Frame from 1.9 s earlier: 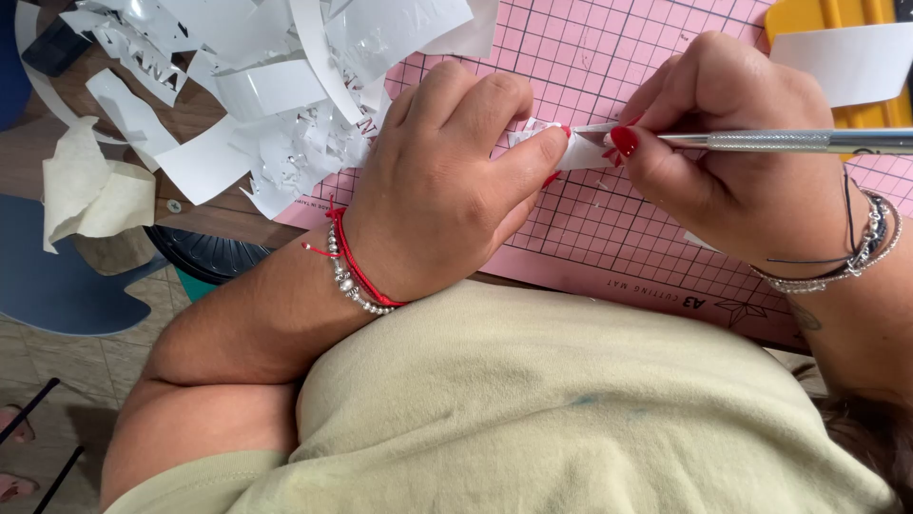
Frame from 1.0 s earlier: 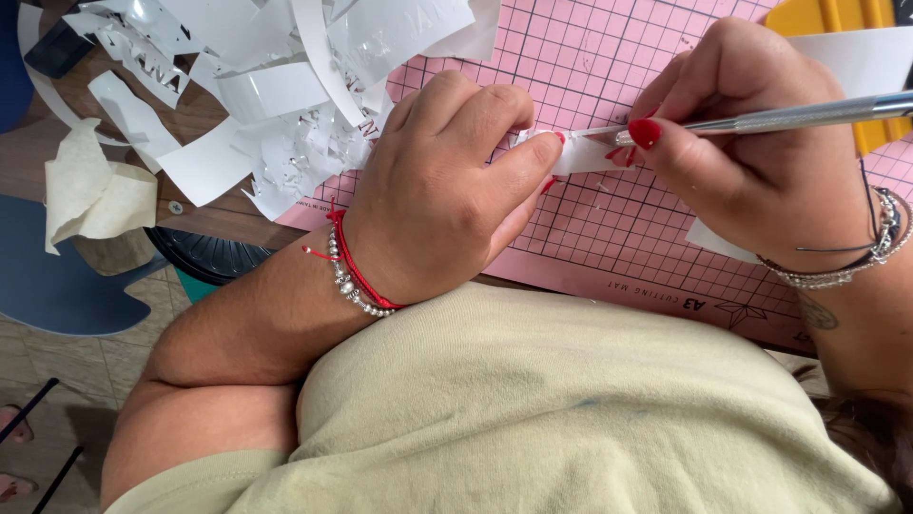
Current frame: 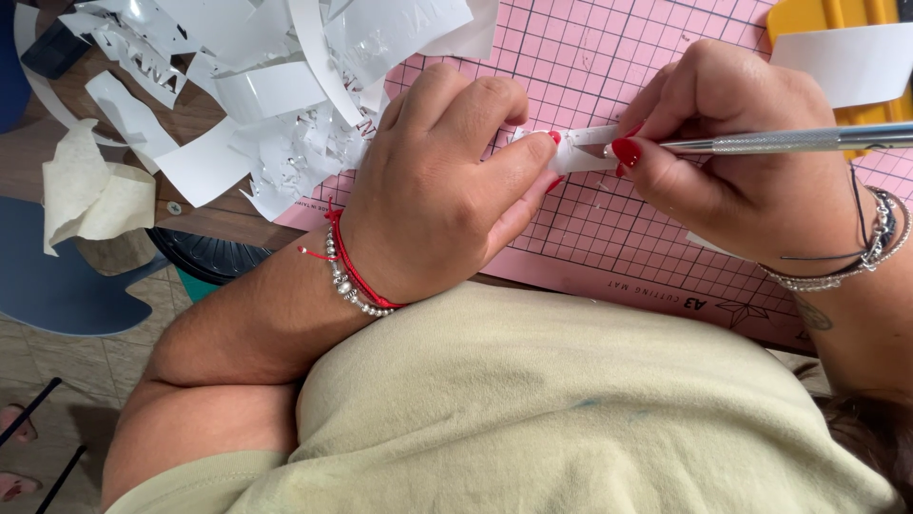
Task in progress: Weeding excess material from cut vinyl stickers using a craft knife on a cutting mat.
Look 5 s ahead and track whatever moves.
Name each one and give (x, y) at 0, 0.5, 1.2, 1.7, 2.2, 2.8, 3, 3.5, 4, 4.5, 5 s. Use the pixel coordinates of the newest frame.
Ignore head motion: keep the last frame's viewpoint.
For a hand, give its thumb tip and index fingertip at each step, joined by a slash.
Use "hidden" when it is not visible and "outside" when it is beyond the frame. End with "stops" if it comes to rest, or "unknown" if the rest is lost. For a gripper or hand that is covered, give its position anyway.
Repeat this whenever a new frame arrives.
silver craft knife: (756, 143) (753, 149) (753, 154) (753, 152) (752, 145) (749, 140) (745, 143) (741, 146) (741, 153) stops
excess white vinyl piece with letter cutouts: (522, 134) (521, 135) (515, 137) (510, 137) (533, 143) (510, 137) (508, 137) (500, 135) (504, 138) (502, 138) (495, 140)
left hand: (546, 156)/(527, 147) (543, 156)/(524, 148) (550, 150)/(500, 163) (546, 147)/(490, 161) (541, 151)/(486, 155) (532, 136)/(544, 133) (526, 131)/(534, 139) (522, 124)/(532, 138) (541, 130)/(542, 130) (522, 139)/(547, 130) (524, 128)/(529, 139)
right hand: (625, 143)/(661, 139) (621, 146)/(654, 145) (620, 150)/(650, 149) (624, 152)/(654, 147) (623, 146)/(659, 146) (632, 141)/(674, 138) (628, 144)/(670, 142) (621, 144)/(672, 143) (620, 151)/(665, 143) (607, 149)/(656, 140) (609, 148)/(660, 140)

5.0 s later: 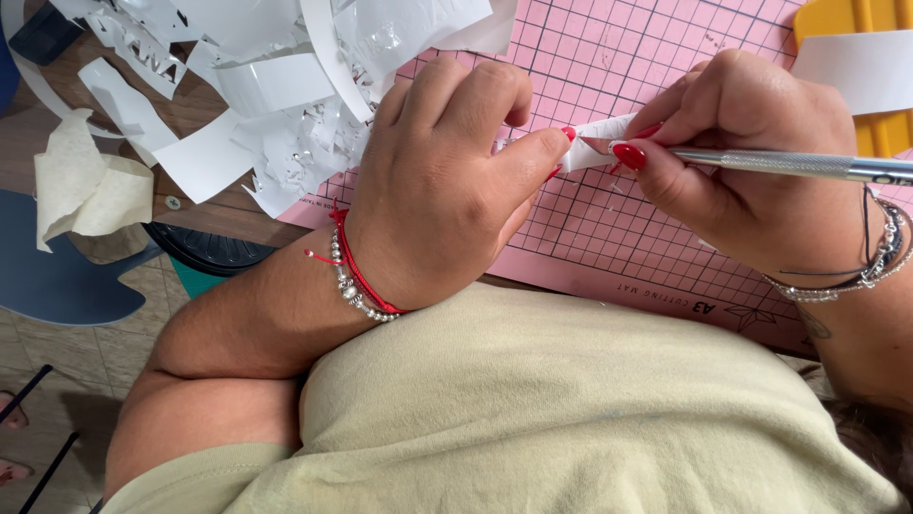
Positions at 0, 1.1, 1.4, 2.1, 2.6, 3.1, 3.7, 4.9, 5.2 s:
silver craft knife: (759, 161) (761, 151) (761, 154) (762, 152) (766, 146) (760, 140) (762, 154) (759, 165) (765, 173)
excess white vinyl piece with letter cutouts: (511, 141) (531, 142) stops
left hand: (541, 129)/(546, 142) (544, 129)/(557, 150) (545, 129)/(552, 152) (557, 136)/(556, 149) (547, 130)/(556, 150) (547, 125)/(552, 152) (542, 127)/(550, 155) (539, 128)/(547, 152) (552, 123)/(564, 140)
right hand: (625, 151)/(678, 144) (628, 143)/(680, 131) (627, 145)/(679, 133) (641, 137)/(691, 131) (644, 134)/(698, 131) (635, 132)/(679, 128) (634, 142)/(687, 137) (633, 155)/(680, 153) (635, 159)/(677, 154)

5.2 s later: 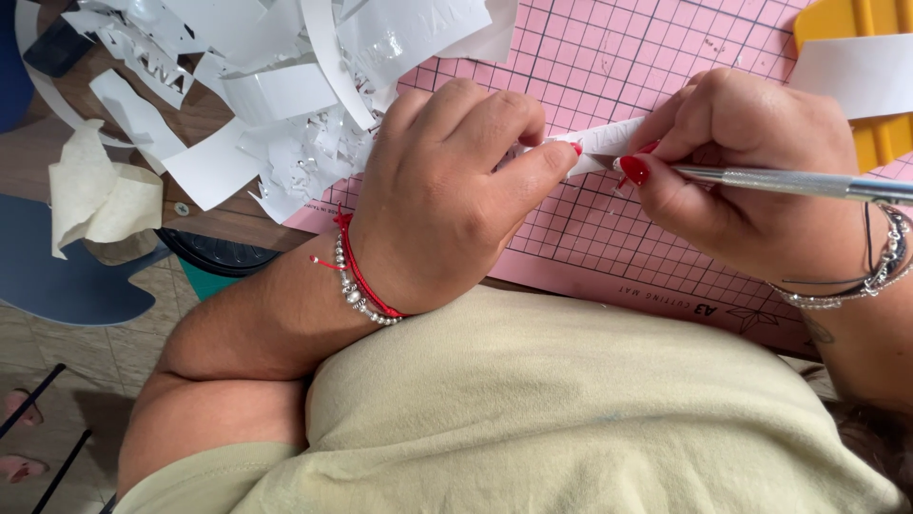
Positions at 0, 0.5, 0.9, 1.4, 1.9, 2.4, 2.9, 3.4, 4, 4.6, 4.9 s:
silver craft knife: (762, 180) (784, 174) (771, 182) (768, 180) (752, 183) (747, 197) (745, 198) (746, 198) (748, 190) (739, 194) (737, 195)
white vinyl sticker strip: (592, 147) (591, 149) (589, 156) (579, 162) (571, 165) stops
excess white vinyl piece with letter cutouts: (525, 148) (528, 152) (534, 145) (552, 175) (551, 176) (552, 168) (545, 174) (540, 171) (543, 172) stops
left hand: (550, 133)/(562, 150) (534, 132)/(551, 156) (536, 138)/(552, 146) (534, 157)/(544, 158) (536, 178)/(524, 178) (555, 193)/(540, 186) (548, 193)/(506, 200) (544, 183)/(505, 184) (537, 179)/(529, 167) (545, 181)/(538, 167) (545, 181)/(541, 169)
right hand: (633, 166)/(674, 162) (689, 153)/(727, 148) (654, 166)/(688, 166) (641, 171)/(676, 158) (607, 172)/(649, 157) (607, 172)/(649, 165) (609, 173)/(649, 161) (605, 175)/(649, 161) (613, 177)/(652, 156) (599, 185)/(639, 168) (597, 182)/(637, 165)

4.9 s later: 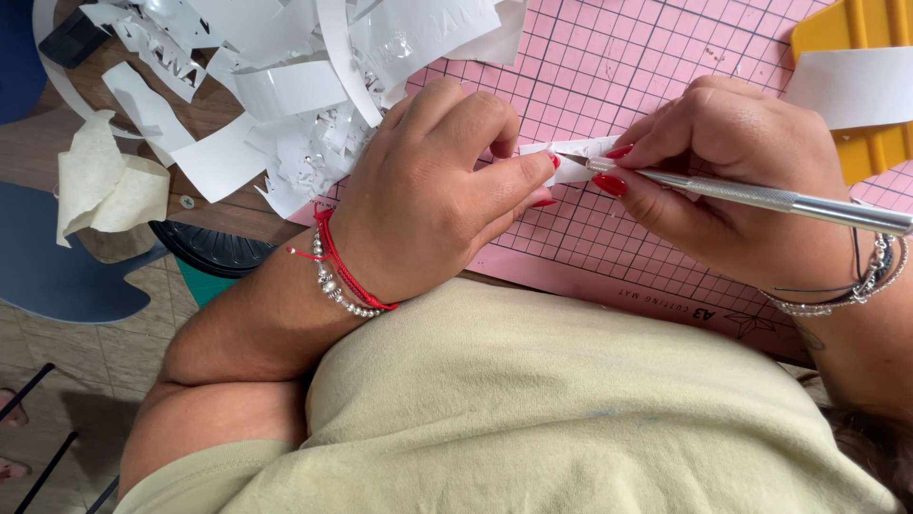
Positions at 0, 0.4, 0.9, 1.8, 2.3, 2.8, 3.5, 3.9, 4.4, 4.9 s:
excess white vinyl piece with letter cutouts: (551, 171) (550, 171) (551, 171) (539, 172) (528, 174) (524, 175) (515, 180) (511, 180) (504, 178) (497, 181)
left hand: (549, 176)/(546, 163) (550, 175)/(544, 160) (549, 176)/(542, 161) (543, 186)/(503, 186) (534, 188)/(494, 185) (536, 194)/(490, 189) (521, 194)/(480, 192) (510, 189)/(467, 192) (506, 190)/(463, 192) (493, 189)/(457, 196)

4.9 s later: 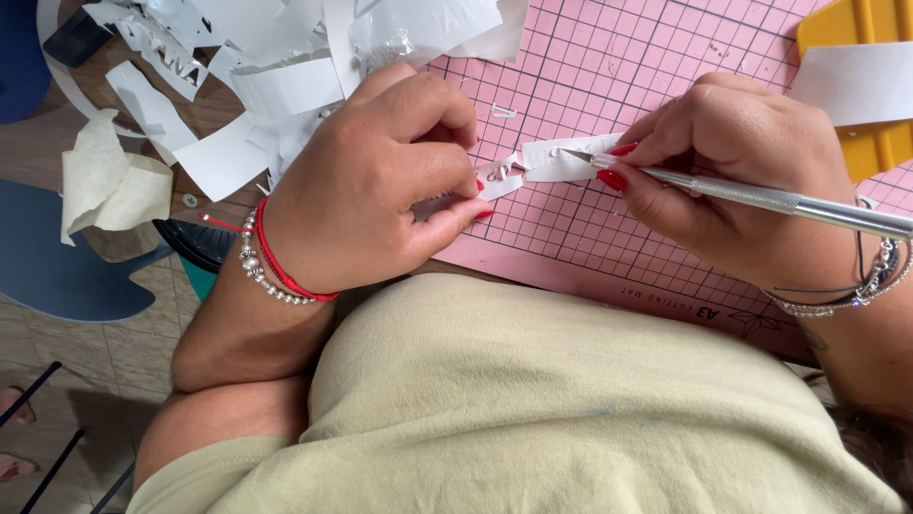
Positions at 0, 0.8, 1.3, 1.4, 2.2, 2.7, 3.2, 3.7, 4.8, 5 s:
silver craft knife: (742, 193) (739, 192) (744, 191) (748, 180) (785, 169) (782, 174) (785, 175) (813, 166) (777, 164) (773, 168)
white vinyl sticker strip: (575, 158) (579, 160) (577, 159) (578, 159) (594, 163) stops
excess white vinyl piece with letter cutouts: (498, 180) (510, 143) (519, 116) (523, 111) (153, 55) (298, 73) (273, 62) (248, 21) hidden hidden
left hand: (493, 188)/(458, 195) (527, 171)/(528, 168) (508, 126)/(509, 127) (515, 131)/(509, 122) (161, 46)/(128, 54) (289, 75)/(268, 90) (294, 57)/(240, 71) (288, 26)/(185, 47) (564, 164)/(560, 174) (566, 161)/(573, 164)
right hand: (608, 174)/(646, 166) (604, 176)/(640, 163) (607, 176)/(642, 157) (615, 176)/(649, 157) (693, 164)/(739, 164) (691, 172)/(732, 169) (683, 176)/(726, 175) (710, 165)/(759, 159) (657, 162)/(716, 150) (649, 162)/(700, 148)

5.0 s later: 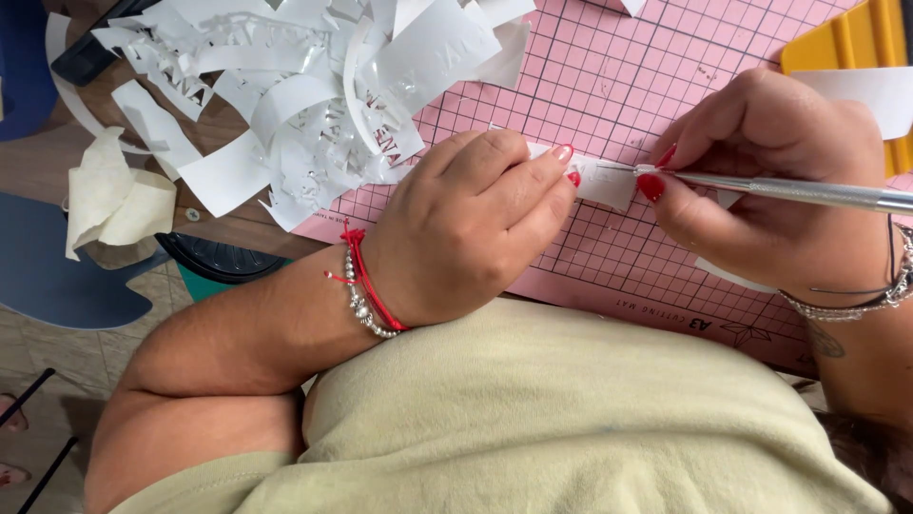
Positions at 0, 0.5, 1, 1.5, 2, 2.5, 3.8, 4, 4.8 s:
silver craft knife: (759, 187) (749, 191) (745, 189) (748, 180) (743, 186) (745, 188) (741, 191) (740, 189) (738, 178)
right hand: (640, 179)/(689, 166) (644, 181)/(678, 173) (631, 176)/(665, 173) (641, 178)/(665, 160) (640, 181)/(659, 170) (642, 180)/(657, 171) (635, 182)/(658, 177) (632, 180)/(659, 169) (632, 188)/(653, 164)

